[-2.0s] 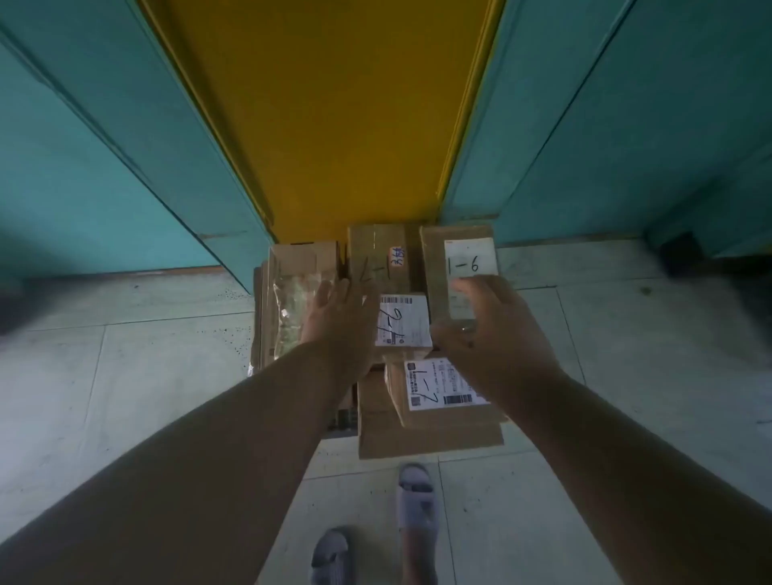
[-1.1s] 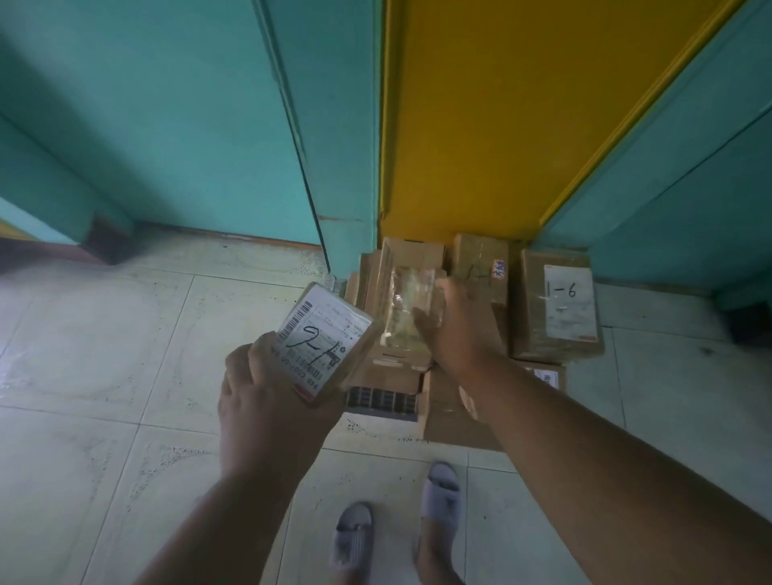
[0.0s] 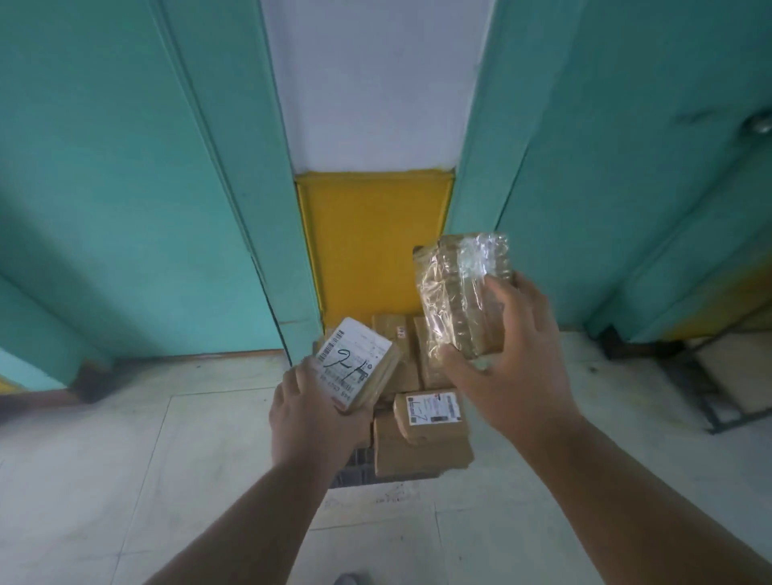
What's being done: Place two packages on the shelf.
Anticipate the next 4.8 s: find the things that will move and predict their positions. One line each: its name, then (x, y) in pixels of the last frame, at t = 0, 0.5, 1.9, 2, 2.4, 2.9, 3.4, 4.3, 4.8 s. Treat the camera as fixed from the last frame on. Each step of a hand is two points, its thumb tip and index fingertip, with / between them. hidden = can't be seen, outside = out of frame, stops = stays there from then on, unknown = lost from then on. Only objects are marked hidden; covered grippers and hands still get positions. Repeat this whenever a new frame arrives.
small cardboard box with white label: (356, 364) outside outside outside outside outside outside outside outside
shiny tape-wrapped package marked 1-6: (463, 297) outside outside outside outside outside outside outside outside
left hand: (377, 402)/(313, 351) outside/(721, 340) outside outside outside outside outside outside outside
right hand: (442, 351)/(483, 277) outside outside outside outside outside outside outside outside

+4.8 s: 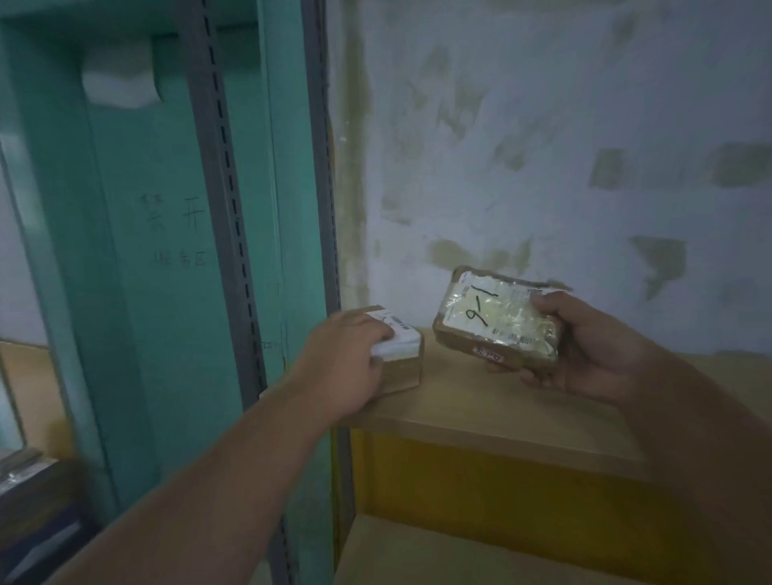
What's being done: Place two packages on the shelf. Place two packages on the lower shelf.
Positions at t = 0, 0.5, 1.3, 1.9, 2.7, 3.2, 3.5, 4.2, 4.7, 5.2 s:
small cardboard box with white label: (386, 355) (352, 344) (352, 342) (364, 345) stops
shiny tape-wrapped package marked 1-6: (502, 318) (433, 358) (421, 361) (427, 375) stops
left hand: (375, 354)/(393, 332) (327, 343)/(340, 325) (326, 374)/(339, 339) outside/(30, 474) outside outside outside outside outside outside
right hand: (523, 308)/(496, 309) (423, 315)/(437, 337) (387, 357)/(393, 315) outside outside outside outside outside outside outside/(24, 448)

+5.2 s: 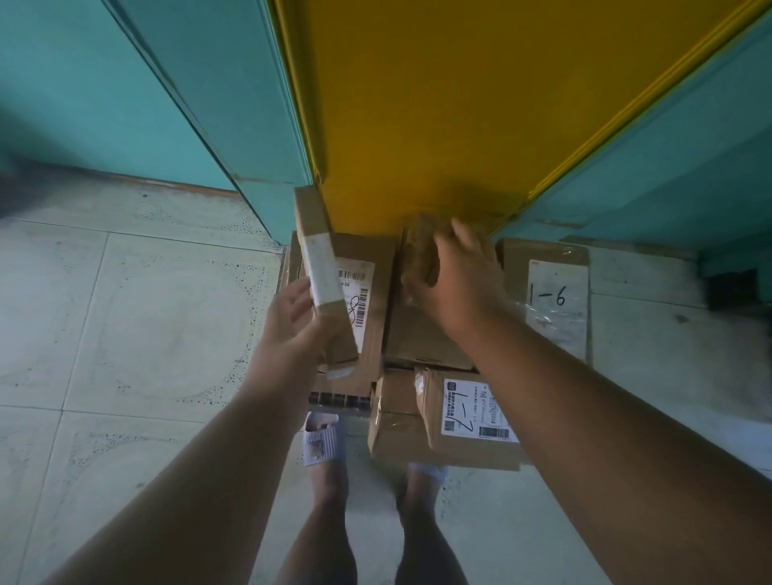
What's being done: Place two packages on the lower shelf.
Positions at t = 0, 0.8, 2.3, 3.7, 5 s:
flat cardboard box with black print and barcode label: (326, 280) (291, 315) outside outside outside
small taped brown box marked 1-7: (432, 256) (508, 291) hidden outside outside
left hand: (347, 317)/(325, 284) (180, 373)/(288, 336) unknown
right hand: (405, 272)/(438, 225) (489, 354)/(575, 228) unknown

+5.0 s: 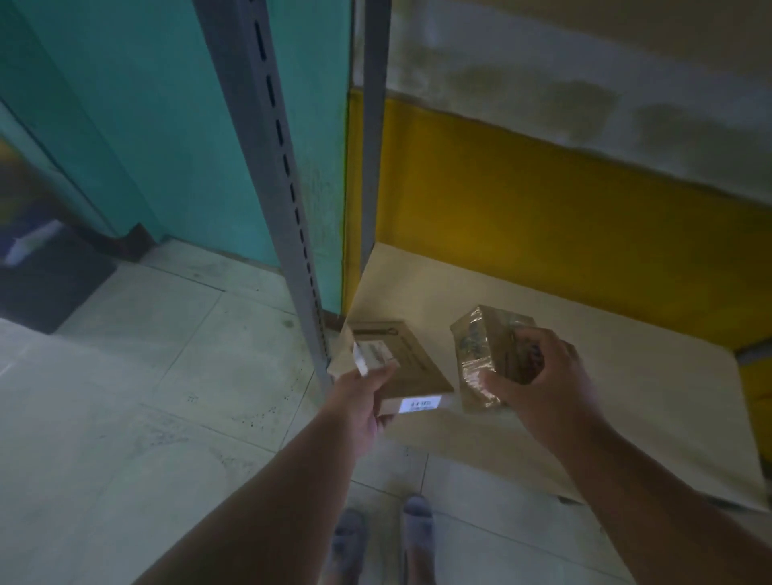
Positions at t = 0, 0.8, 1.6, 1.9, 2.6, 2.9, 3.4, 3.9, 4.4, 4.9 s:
flat cardboard box with black print and barcode label: (397, 365) (397, 314) (393, 320) (393, 320) (393, 320) (393, 320) (393, 320) hidden hidden hidden
small taped brown box marked 1-7: (495, 358) (472, 340) (471, 354) (458, 344) (442, 344) (462, 331) (462, 331) hidden hidden hidden
left hand: (396, 370)/(389, 370) (381, 345)/(365, 315) (460, 332)/(450, 340) (447, 355)/(438, 363) (468, 389)/(445, 384) (405, 449)/(393, 435) outside outside outside outside
right hand: (481, 379)/(511, 333) (469, 364)/(477, 316) (478, 391)/(504, 327) (487, 368)/(499, 313) (479, 335)/(474, 308) (424, 404)/(421, 357) outside outside outside outside

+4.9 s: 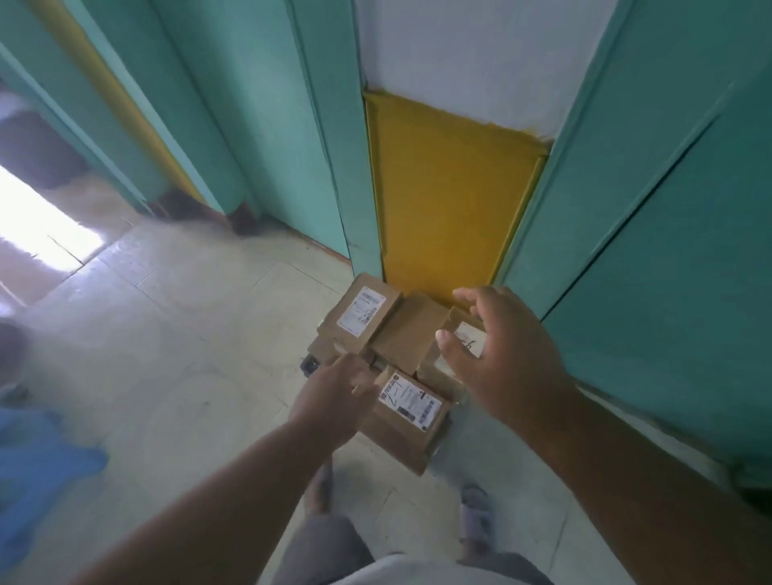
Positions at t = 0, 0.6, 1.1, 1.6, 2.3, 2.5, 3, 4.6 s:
flat cardboard box marked 1-8: (359, 314) (359, 314) (362, 310) (343, 289) (340, 306) (338, 306) (344, 301) (335, 276)
flat cardboard box marked 1-8 with small red-edged sticker: (410, 332) (410, 332) (410, 332) (408, 329) (419, 332) (422, 334) (412, 332) (398, 311)
left hand: (374, 380)/(373, 366) (342, 334)/(346, 327) (334, 320)/(338, 315) (321, 299)/(320, 285) (316, 313)/(318, 301) (316, 314)/(317, 303) (325, 311)/(324, 299) (380, 324)/(381, 320)
right hand: (440, 334)/(455, 296) (364, 324)/(386, 315) (371, 323)/(385, 315) (375, 336)/(383, 330) (376, 338)/(388, 316) (383, 351)/(383, 325) (372, 336)/(390, 331) (389, 331)/(386, 320)

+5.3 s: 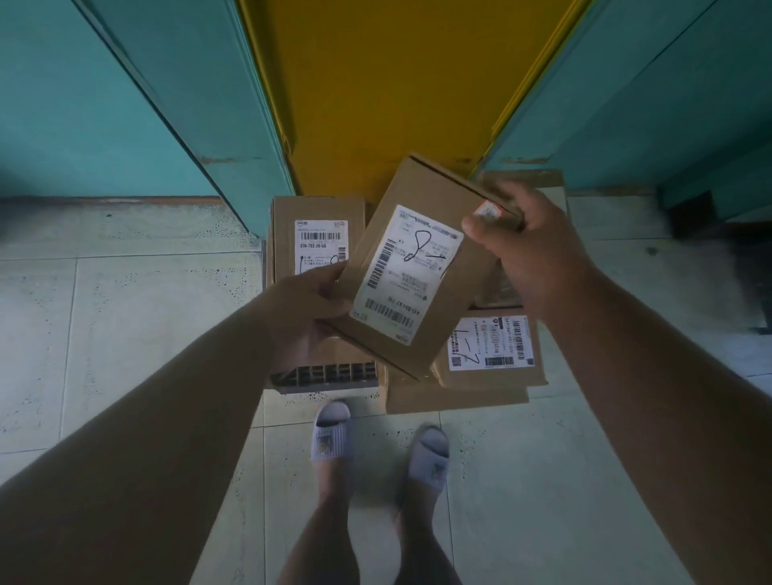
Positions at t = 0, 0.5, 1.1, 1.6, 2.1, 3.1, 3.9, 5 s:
flat cardboard box marked 1-8: (318, 251) (318, 251) (318, 251) (321, 264) (304, 265) (303, 274) (368, 318) hidden
flat cardboard box marked 1-8 with small red-edged sticker: (420, 265) (426, 226) (444, 281) (429, 268) (385, 275) (371, 283) (513, 313) hidden
left hand: (357, 309)/(374, 275) (340, 276)/(335, 258) (393, 248)/(367, 209) (305, 309)/(286, 297) (304, 312)/(265, 304) (301, 315)/(301, 309) (331, 343)/(310, 316) outside
right hand: (462, 218)/(492, 176) (482, 279)/(542, 213) (476, 299)/(484, 253) (454, 284)/(471, 251) (409, 285)/(426, 259) (392, 296)/(406, 276) (547, 354)/(583, 293) unknown

